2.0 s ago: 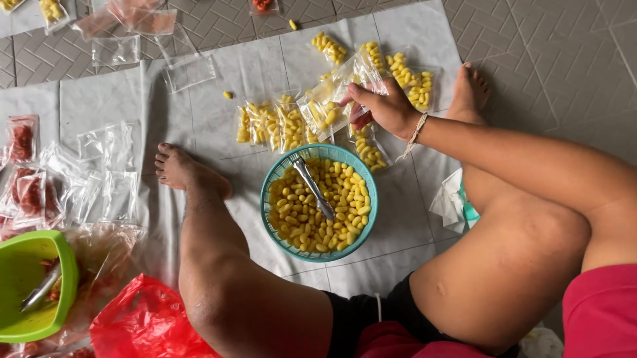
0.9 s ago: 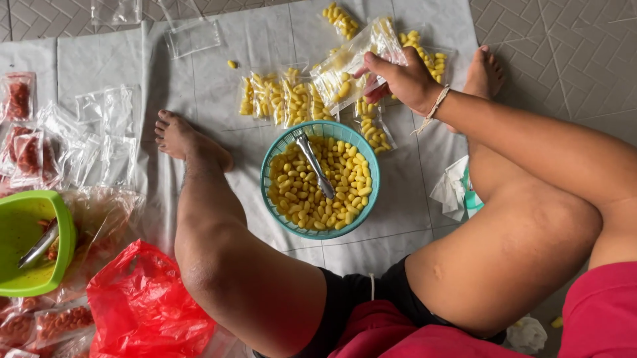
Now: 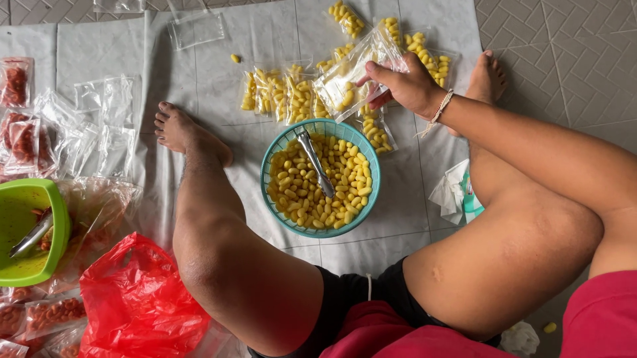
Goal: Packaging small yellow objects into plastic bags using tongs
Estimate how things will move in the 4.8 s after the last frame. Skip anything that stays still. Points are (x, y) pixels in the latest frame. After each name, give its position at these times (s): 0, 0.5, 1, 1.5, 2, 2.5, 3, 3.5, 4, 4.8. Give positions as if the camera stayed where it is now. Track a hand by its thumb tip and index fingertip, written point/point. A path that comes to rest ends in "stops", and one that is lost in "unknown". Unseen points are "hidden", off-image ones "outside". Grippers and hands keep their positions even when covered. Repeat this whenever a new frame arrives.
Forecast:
clear plastic bag with a few yellow pieces: (358, 73) (358, 74) (336, 83) (335, 100) (316, 107) (311, 102) (305, 92) (305, 90) (308, 90) (299, 87)
metal tongs: (315, 162) (315, 162) (315, 162) (315, 162) (315, 162) (323, 162) (334, 166) (316, 137) (314, 129) (351, 56)
left hand: (160, 105)/(155, 115) (161, 105)/(161, 117) (340, 150)/(313, 35) (332, 135)/(329, 85) (324, 127)/(317, 68) (324, 118)/(321, 66) (319, 112)/(306, 57) (314, 112)/(302, 54) (307, 114)/(303, 59) (296, 108)/(290, 57)
right hand: (365, 65)/(360, 86) (361, 66)/(359, 81) (334, 91)/(330, 105) (360, 117)/(344, 97) (342, 133)/(328, 132) (328, 152)/(327, 155) (346, 146)/(341, 146) (335, 140)/(340, 136) (336, 137)/(342, 127) (385, 64)/(378, 58)

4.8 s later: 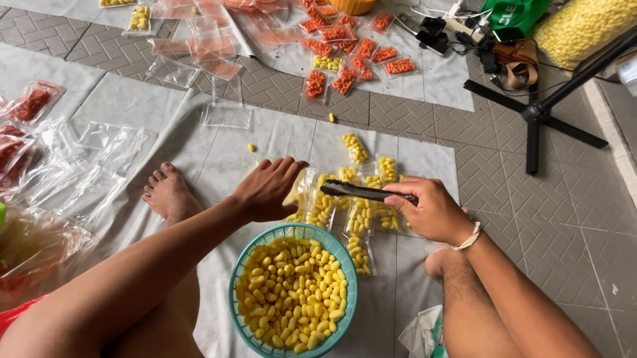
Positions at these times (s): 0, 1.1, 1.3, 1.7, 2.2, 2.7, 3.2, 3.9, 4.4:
clear plastic bag with a few yellow pieces: (304, 191) (340, 180) (338, 178) (335, 179) (334, 180) (335, 176) (334, 177) (302, 144) (306, 163)
metal tongs: (368, 193) (365, 186) (369, 185) (375, 184) (377, 185) (371, 181) (371, 177) (405, 170) (339, 239)
left hand: (295, 207)/(305, 165) (323, 173)/(324, 171) (322, 169)/(321, 169) (316, 163)/(319, 168) (322, 178)/(318, 172) (320, 176)/(317, 172) (321, 174)/(316, 170) (287, 140)/(285, 143) (297, 155)/(291, 157)
right hand: (386, 199)/(381, 191) (385, 193)/(372, 181) (391, 194)/(384, 181) (395, 191)/(389, 174) (394, 194)/(391, 177) (394, 185)/(389, 171) (396, 184)/(394, 170) (427, 182)/(428, 163) (347, 245)/(355, 241)

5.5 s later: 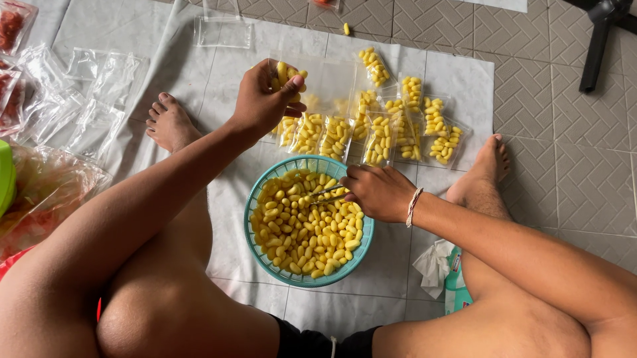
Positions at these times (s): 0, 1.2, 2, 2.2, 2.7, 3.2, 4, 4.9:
clear plastic bag with a few yellow pieces: (315, 85) (317, 81) (332, 104) (334, 106) (334, 103) (336, 105) (311, 62) (319, 82)
metal tongs: (333, 193) (416, 98) (391, 115) (384, 120) (397, 117) (386, 121) (423, 84) (330, 191)
small yellow oblong piece: hidden (365, 82) (328, 112) (325, 117) (326, 120) (326, 123) (303, 82) (311, 97)
left hand: (304, 76)/(294, 79) (299, 71)/(295, 71) (321, 94)/(318, 92) (323, 98)/(320, 96) (325, 97)/(321, 96) (327, 100)/(323, 97) (294, 61)/(287, 58) (306, 73)/(295, 74)
right hand: (346, 196)/(348, 186) (443, 105)/(440, 94) (412, 121)/(411, 101) (404, 124)/(401, 105) (419, 123)/(417, 101) (412, 123)/(409, 107) (445, 95)/(446, 84) (343, 193)/(340, 181)

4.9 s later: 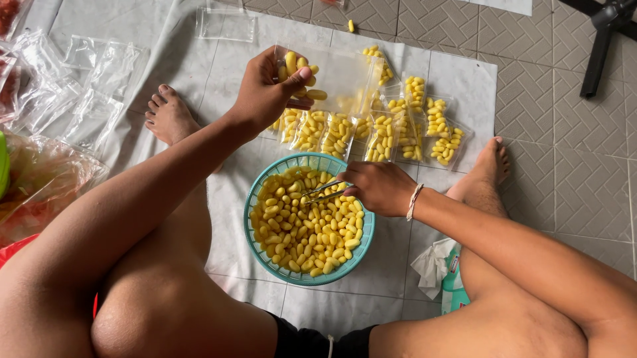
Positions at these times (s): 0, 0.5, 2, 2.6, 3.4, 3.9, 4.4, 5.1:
clear plastic bag with a few yellow pieces: (324, 80) (306, 54) (335, 65) (341, 76) (336, 80) (339, 95) (317, 80) (321, 94)
metal tongs: (331, 190) (443, 72) (400, 82) (384, 95) (393, 98) (387, 107) (450, 109) (348, 177)
small yellow oblong piece: (317, 94) (301, 75) (332, 85) (328, 94) (323, 96) (326, 109) (307, 97) (307, 110)
small yellow oblong piece: hidden (383, 44) (347, 46) (332, 60) hidden hidden hidden hidden
left hand: (313, 70)/(301, 71) (287, 51)/(276, 57) (317, 62)/(311, 63) (316, 70)/(311, 68) (315, 66)/(315, 73) (325, 80)/(323, 83) (297, 72)/(299, 75) (303, 80)/(304, 85)
right hand: (344, 192)/(341, 180) (463, 87)/(464, 76) (418, 104)/(421, 87) (401, 117)/(405, 102) (412, 116)/(418, 93) (402, 117)/(406, 100) (472, 119)/(474, 100) (360, 184)/(362, 173)

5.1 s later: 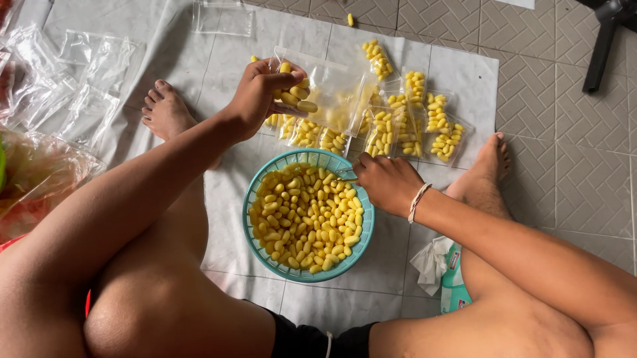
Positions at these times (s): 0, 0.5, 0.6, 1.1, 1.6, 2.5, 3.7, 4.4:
clear plastic bag with a few yellow pieces: (320, 89) (306, 65) (307, 65) (314, 72) (335, 90) (338, 93) (333, 89) (352, 4)
metal tongs: (348, 174) (411, 103) (422, 95) (410, 94) (405, 97) (386, 101) (393, 103) (338, 195)
small yellow oblong piece: (307, 106) (300, 82) (301, 83) (307, 91) (329, 108) (331, 110) (321, 105) (344, 26)
small yellow oblong piece: hidden (361, 92) (369, 77) (350, 76) (339, 81) (326, 77) (306, 70) hidden
left hand: (302, 76)/(303, 80) (288, 56)/(287, 59) (289, 56)/(285, 61) (294, 62)/(294, 65) (319, 85)/(322, 82) (322, 78)/(318, 88) (316, 75)/(314, 84) outside
right hand: (361, 181)/(362, 170) (430, 115)/(431, 99) (445, 108)/(448, 88) (431, 106)/(438, 88) (425, 110)/(430, 92) (410, 118)/(413, 96) (413, 118)/(419, 95) (350, 194)/(354, 193)

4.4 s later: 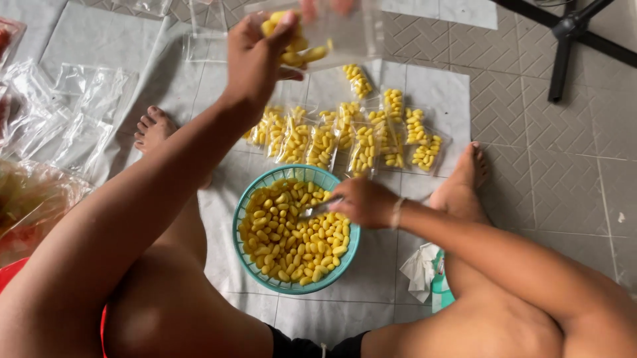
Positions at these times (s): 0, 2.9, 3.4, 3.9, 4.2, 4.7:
clear plastic bag with a few yellow pieces: (320, 35) (633, 254) (630, 255) (527, 180) (372, 150) (311, 125)
metal tongs: (322, 207) (335, 221) (335, 221) (342, 226) (320, 220) (330, 200)
left hand: (298, 20)/(298, 31) (153, 111)/(156, 121) (154, 111)/(156, 120) (413, 136)/(409, 140) (366, 110)/(363, 135) (304, 98)/(305, 112)
right hand: (335, 206)/(338, 205) (612, 208)/(612, 206) (405, 206)/(383, 212) (334, 212)/(344, 199) (339, 232)/(340, 213) (336, 212)/(352, 197)

